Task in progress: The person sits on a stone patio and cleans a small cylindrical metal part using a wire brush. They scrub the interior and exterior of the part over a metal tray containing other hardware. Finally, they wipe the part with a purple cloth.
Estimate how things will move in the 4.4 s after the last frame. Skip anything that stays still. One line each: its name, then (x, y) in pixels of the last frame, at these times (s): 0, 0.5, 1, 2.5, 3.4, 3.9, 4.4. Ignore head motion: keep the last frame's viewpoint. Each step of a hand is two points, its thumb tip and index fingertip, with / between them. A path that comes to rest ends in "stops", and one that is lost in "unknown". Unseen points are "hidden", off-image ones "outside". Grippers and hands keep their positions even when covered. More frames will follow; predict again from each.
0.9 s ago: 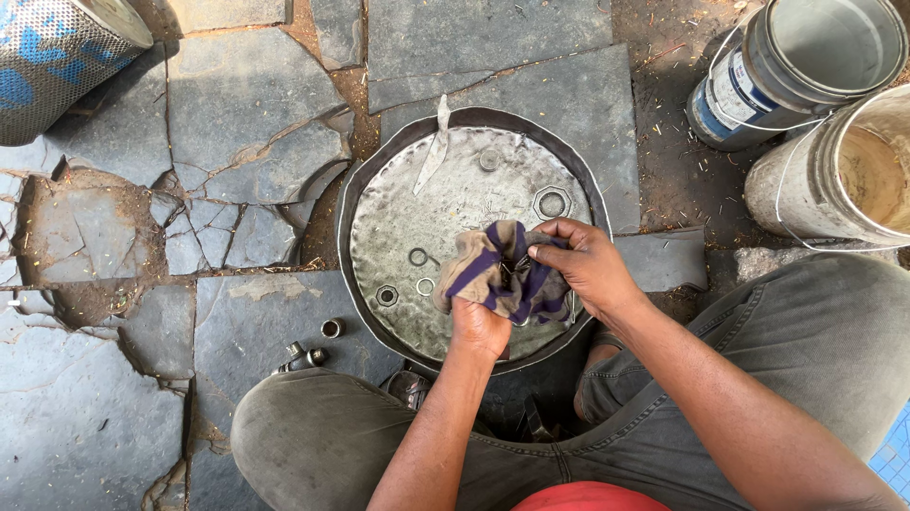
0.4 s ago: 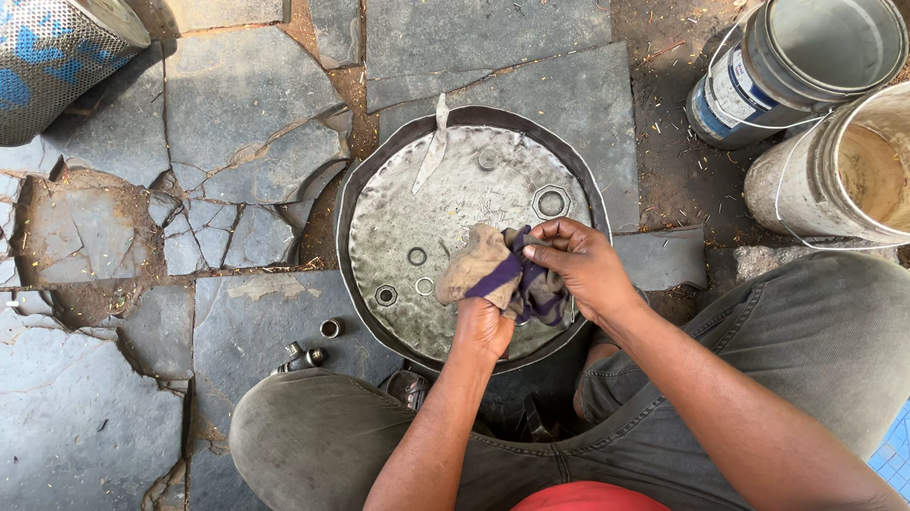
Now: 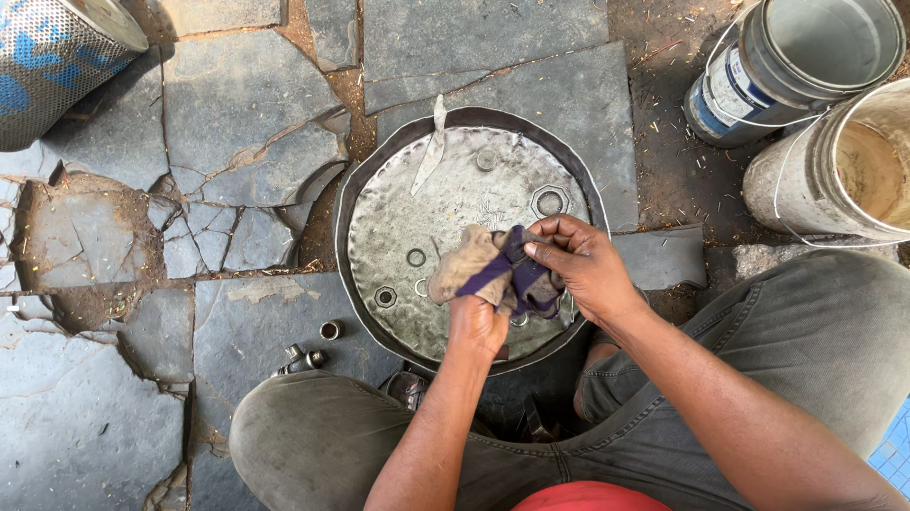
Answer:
purple and tan striped cloth: (496, 270) (474, 267) (485, 252) (501, 271) (480, 266) (465, 271) (464, 264)
left hand: (501, 260)/(495, 244) (448, 230)/(452, 227) (484, 249)/(477, 228) (491, 253)/(494, 247) (467, 244)/(465, 234) (449, 238)/(452, 226) (475, 257)/(470, 241)
right hand: (531, 249)/(529, 237) (517, 281)/(511, 267) (535, 250)/(531, 236) (528, 258)/(527, 254) (509, 263)/(506, 251) (494, 283)/(492, 266) (494, 266)/(492, 251)

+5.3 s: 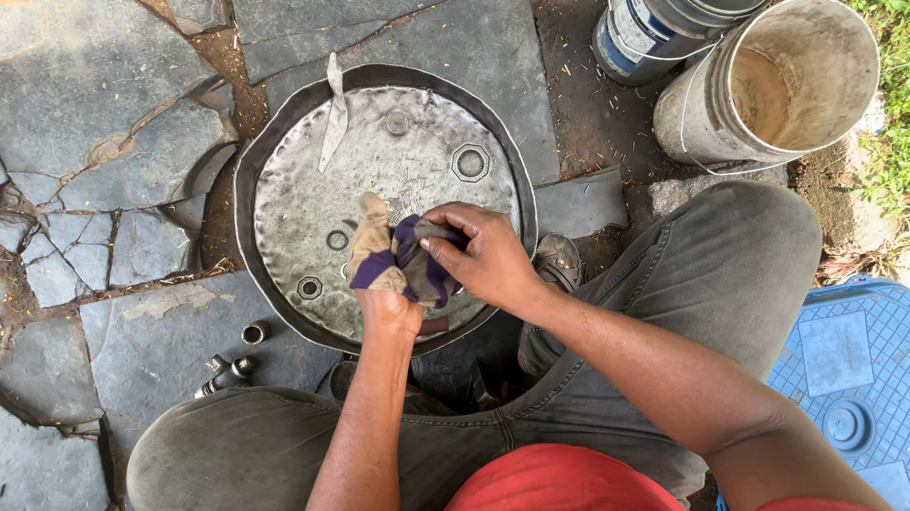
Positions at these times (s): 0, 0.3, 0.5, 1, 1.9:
purple and tan striped cloth: (400, 254) (420, 249) (419, 252) (428, 235) (426, 243)
left hand: (373, 212)/(391, 217) (422, 242)/(421, 224) (410, 223)/(411, 207) (429, 232)/(424, 215) (405, 210)/(427, 206)
right hand: (429, 243)/(428, 222) (444, 226)/(443, 205) (447, 231)/(443, 212) (477, 202)/(473, 182) (463, 228)/(469, 185)

